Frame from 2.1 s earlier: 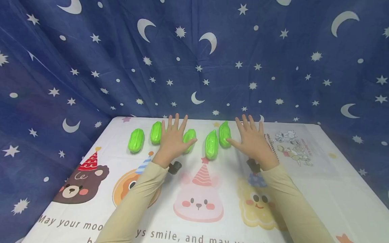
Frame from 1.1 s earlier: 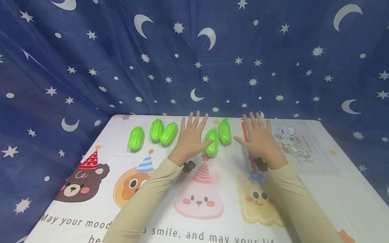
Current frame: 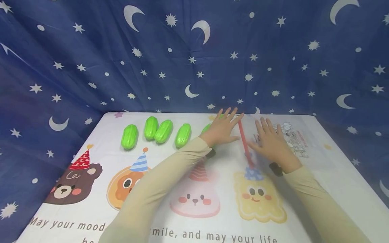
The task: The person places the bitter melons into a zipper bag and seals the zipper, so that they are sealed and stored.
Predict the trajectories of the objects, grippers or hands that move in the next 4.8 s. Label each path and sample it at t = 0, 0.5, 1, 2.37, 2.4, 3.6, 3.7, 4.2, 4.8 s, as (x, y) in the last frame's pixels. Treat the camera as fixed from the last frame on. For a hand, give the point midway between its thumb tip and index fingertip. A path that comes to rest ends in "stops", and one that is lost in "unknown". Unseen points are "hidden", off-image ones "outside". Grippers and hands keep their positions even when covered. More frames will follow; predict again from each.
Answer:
clear zipper bag with red zip: (287, 138) (287, 138) (287, 138) (286, 144) (286, 144) (282, 140) (280, 140) (269, 149) (264, 153)
right hand: (251, 131) (253, 141) (254, 151) (257, 159) (257, 159) (268, 145) (268, 144) (259, 153) (253, 162)

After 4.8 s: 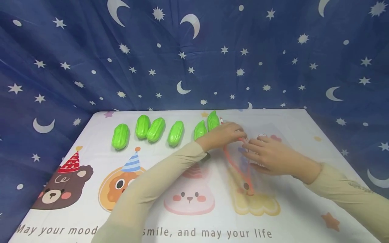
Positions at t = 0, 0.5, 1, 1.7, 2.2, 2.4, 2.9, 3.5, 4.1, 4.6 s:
left hand: (243, 139) (231, 137) (222, 158) (205, 136) (180, 130) (177, 131) stops
right hand: (246, 158) (248, 154) (250, 146) stops

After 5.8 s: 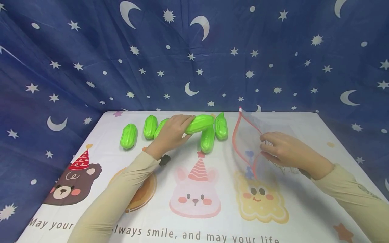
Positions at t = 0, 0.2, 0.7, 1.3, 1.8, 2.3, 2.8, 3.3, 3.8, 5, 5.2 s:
green toy bitter melon: (199, 124) (205, 126) (224, 138) (235, 139) (237, 141) (243, 147) (247, 147) stops
left hand: (192, 125) (199, 127) (216, 136) (228, 139) (234, 140) (232, 141) (222, 141) (209, 140) (208, 145) (210, 144) (210, 142)
right hand: (261, 150) (262, 150) (262, 148) (261, 147) (259, 147) (261, 146) (262, 144) stops

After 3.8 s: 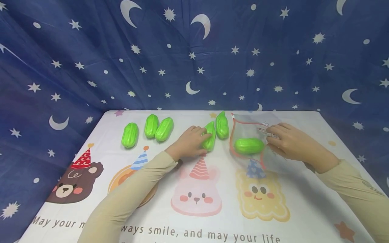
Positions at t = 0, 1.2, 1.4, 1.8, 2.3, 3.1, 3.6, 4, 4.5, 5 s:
left hand: (209, 144) (211, 143) (211, 141) (212, 140) (210, 140) (208, 136) (205, 136) (203, 139) stops

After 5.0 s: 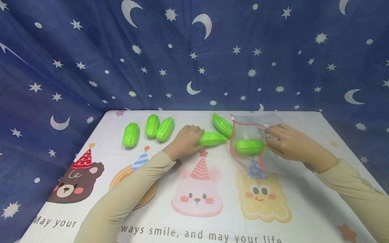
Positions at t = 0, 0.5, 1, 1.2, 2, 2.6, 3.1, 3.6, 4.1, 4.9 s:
pointed green toy gourd: (211, 138) (211, 137) (215, 141) (216, 142) (227, 145) (232, 139) (239, 140) (245, 142) (244, 144) (247, 144)
left hand: (202, 139) (202, 138) (207, 142) (208, 142) (221, 142) (225, 138) (231, 138) (235, 141) (234, 143) (235, 145)

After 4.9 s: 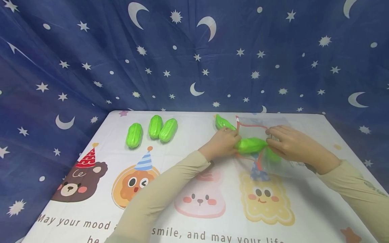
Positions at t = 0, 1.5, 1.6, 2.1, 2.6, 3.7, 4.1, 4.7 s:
green toy bitter melon: (168, 130) (168, 130) (168, 130) (169, 129) (169, 129) (173, 130) (176, 132) (177, 133)
left hand: (238, 146) (182, 128) (178, 128) (167, 129) (166, 132) (170, 134) stops

